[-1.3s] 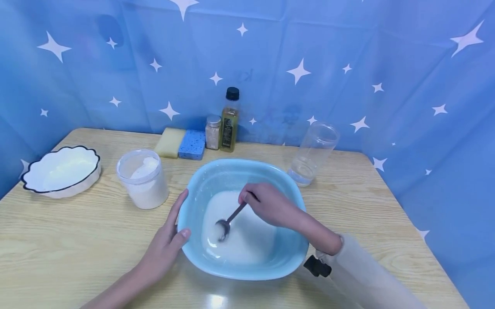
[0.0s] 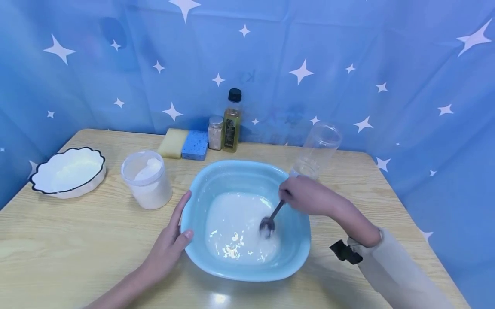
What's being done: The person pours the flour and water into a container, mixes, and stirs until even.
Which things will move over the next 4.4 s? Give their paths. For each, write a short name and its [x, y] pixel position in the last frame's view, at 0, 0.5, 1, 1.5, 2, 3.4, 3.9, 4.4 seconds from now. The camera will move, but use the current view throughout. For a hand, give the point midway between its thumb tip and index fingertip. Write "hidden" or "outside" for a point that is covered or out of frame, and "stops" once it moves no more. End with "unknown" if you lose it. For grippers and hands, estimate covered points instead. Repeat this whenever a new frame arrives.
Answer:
metal spoon: [271, 219] [267, 212] [256, 241] [234, 205] [272, 211] [268, 239] [266, 189] [227, 212]
right hand: [285, 205] [284, 194] [277, 213] [258, 194] [288, 195] [284, 213] [278, 178] [251, 201]

